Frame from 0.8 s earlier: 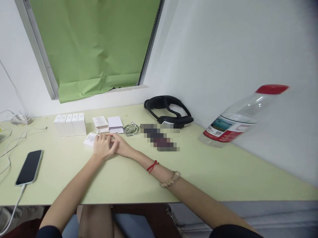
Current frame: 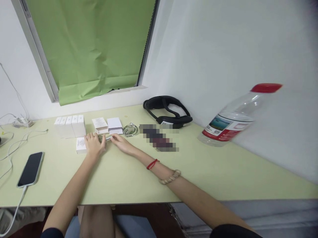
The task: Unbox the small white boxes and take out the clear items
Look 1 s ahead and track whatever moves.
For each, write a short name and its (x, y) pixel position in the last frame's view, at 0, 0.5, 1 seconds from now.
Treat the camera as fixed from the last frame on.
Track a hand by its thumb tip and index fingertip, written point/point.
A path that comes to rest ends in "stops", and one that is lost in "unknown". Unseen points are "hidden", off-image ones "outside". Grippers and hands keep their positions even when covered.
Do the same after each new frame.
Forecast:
small white box: (86, 144) (83, 147) (80, 146)
clear coiled item: (103, 140) (110, 139) (114, 140)
left hand: (103, 135)/(98, 137) (100, 136)/(94, 138) (106, 137)/(106, 131)
right hand: (110, 138)/(109, 138) (117, 130)/(115, 131) (111, 133)/(111, 133)

